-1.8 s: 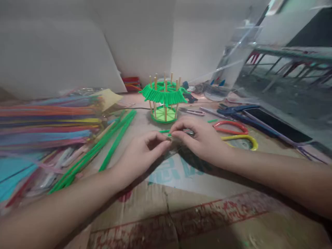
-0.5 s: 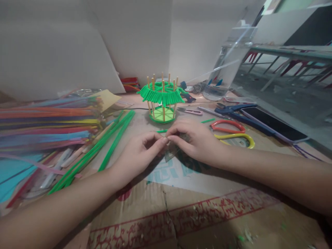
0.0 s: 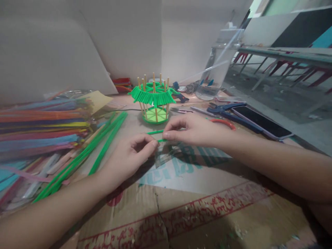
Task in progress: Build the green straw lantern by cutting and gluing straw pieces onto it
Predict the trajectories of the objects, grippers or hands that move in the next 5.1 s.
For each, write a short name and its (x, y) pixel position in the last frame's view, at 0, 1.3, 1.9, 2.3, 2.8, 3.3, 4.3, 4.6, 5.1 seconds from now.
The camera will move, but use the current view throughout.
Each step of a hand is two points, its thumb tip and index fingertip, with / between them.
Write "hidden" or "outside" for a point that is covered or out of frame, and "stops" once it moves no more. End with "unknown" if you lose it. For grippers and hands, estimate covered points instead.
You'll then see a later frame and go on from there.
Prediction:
long green pipe cleaner: (161, 131) (170, 121) (184, 86) (162, 83) (153, 93) (154, 99) (181, 71) (169, 85) (169, 87)
left hand: (159, 142)/(154, 153) (140, 135)/(138, 140) (163, 141)/(161, 135) (163, 137)/(161, 135) (164, 136)/(159, 142) (163, 140)/(161, 141) (165, 141)/(164, 146) (164, 139)/(163, 145) (164, 140)/(167, 145)
right hand: (163, 136)/(164, 140) (169, 139)/(169, 141) (162, 137)/(166, 141) (161, 136)/(163, 137) (159, 137)/(164, 137) (159, 140)/(166, 136) (162, 137)/(167, 137) stops

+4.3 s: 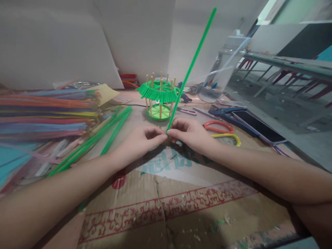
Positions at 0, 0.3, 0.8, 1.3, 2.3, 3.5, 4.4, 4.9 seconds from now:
scissors with red and yellow handles: (206, 132) (206, 132) (206, 132) (206, 132) (206, 132) (207, 117) (196, 138) (196, 138)
long green pipe cleaner: (189, 73) (176, 84) (176, 86) (176, 86) (185, 79) (173, 69) (208, 66) (191, 67)
short green pipe cleaner piece: hidden hidden (167, 134) (165, 136) (165, 135) (158, 122) (165, 131) (165, 130)
left hand: (168, 136)/(166, 141) (167, 134)/(165, 140) (168, 135)/(169, 140) (170, 140)/(170, 144) (169, 140)/(170, 143) (161, 126)/(157, 135) (166, 137)/(159, 146) (165, 137)/(159, 146)
right hand: (166, 132)/(170, 133) (164, 132)/(167, 132) (165, 131)/(169, 132) (163, 134)/(168, 134) (164, 135)/(169, 136) (207, 128)/(200, 122) (193, 157)/(182, 139) (190, 157)/(183, 140)

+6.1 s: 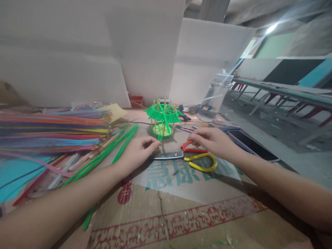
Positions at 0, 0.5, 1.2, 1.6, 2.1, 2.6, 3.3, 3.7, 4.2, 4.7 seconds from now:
long green pipe cleaner: (164, 116) (164, 119) (181, 111) (188, 113) (195, 99) (145, 105) (194, 104) (195, 118) (187, 115) (185, 113)
short green pipe cleaner piece: (160, 139) (161, 141) (164, 145) (164, 145) (170, 148) stops
short green pipe cleaner piece: (161, 138) (162, 139) (165, 144) (163, 142) (161, 140) (162, 143) (163, 146) (166, 148) hidden hidden
left hand: (160, 143)/(160, 150) (161, 145)/(161, 149) (161, 148)/(162, 150) (165, 149)/(167, 152) (160, 144)/(160, 146) (159, 144)/(158, 147) (163, 148)/(164, 149) (165, 149)/(167, 152) stops
right hand: (188, 137)/(187, 144) (161, 124)/(166, 131) (167, 145)/(167, 143) (165, 146)/(164, 149) (181, 130)/(175, 127) (163, 136)/(165, 141) (173, 140)/(174, 146) (168, 146)/(168, 150) (167, 148)/(168, 152) (167, 150)/(167, 152)

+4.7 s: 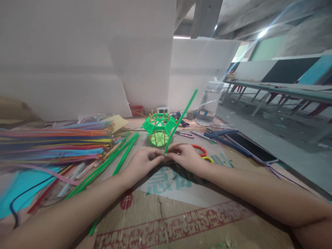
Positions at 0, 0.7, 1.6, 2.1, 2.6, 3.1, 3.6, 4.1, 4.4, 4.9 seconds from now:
long green pipe cleaner: (180, 120) (171, 116) (165, 113) (156, 109) (155, 110) (157, 113) (195, 112) (183, 116) (181, 116) (177, 107)
left hand: (165, 157)/(165, 160) (157, 147)/(157, 149) (157, 145)/(155, 148) (152, 143)/(151, 143) (152, 143)/(152, 141) (152, 146)/(151, 148) (166, 157)/(166, 159) (165, 157)/(167, 159) (167, 159)/(167, 159) (163, 152)/(164, 154)
right hand: (165, 156)/(165, 157) (166, 128)/(164, 128) (180, 126)/(180, 128) (177, 131)/(179, 133) (175, 128)/(176, 131) (197, 128)/(200, 130) (164, 150)/(163, 152) (163, 151)/(164, 153) (163, 150)/(165, 153) (163, 148)/(168, 156)

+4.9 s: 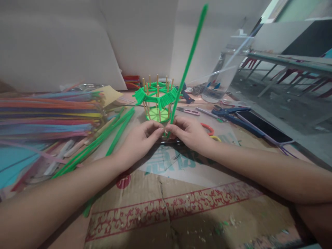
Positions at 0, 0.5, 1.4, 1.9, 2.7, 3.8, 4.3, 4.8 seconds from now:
long green pipe cleaner: (187, 68) (218, 80) (206, 57) (190, 117) (177, 101) (165, 65) (163, 67) (161, 71)
short green pipe cleaner piece: (165, 132) (162, 125) (162, 125) (162, 125) (162, 125) (163, 125) (164, 126) (160, 126)
left hand: (165, 129)/(165, 132) (163, 128)/(163, 134) (164, 129)/(163, 134) (163, 127)/(162, 133) (161, 127)/(162, 128) (165, 128)/(162, 130) (165, 129)/(162, 131) (161, 128)/(159, 129)
right hand: (165, 125)/(170, 134) (165, 128)/(167, 128) (169, 121)/(174, 124) (185, 125)/(178, 130) (169, 123)/(170, 124) (164, 129)/(167, 131) (163, 132)/(166, 132) (180, 113)/(175, 123)

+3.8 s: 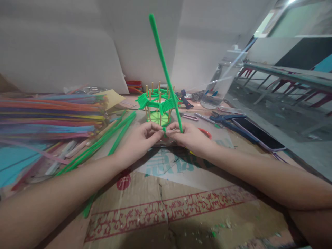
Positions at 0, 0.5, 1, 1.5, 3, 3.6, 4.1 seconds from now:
long green pipe cleaner: (167, 75) (166, 76) (164, 79) (200, 96) (191, 100) (172, 98) (174, 95)
short green pipe cleaner piece: (164, 129) (164, 130) (160, 129) (166, 134) (166, 137) (166, 139) (167, 141)
left hand: (165, 132)/(163, 134) (165, 133)/(163, 134) (161, 132)/(159, 132) (165, 137)/(164, 139) (164, 130)/(164, 136) (167, 138)/(165, 144) (168, 137)/(166, 145)
right hand: (165, 133)/(167, 135) (164, 135)/(166, 136) (180, 118)/(175, 128) (168, 133)/(160, 128) (169, 130)/(170, 132) (166, 135)/(168, 136) (166, 134)/(169, 137)

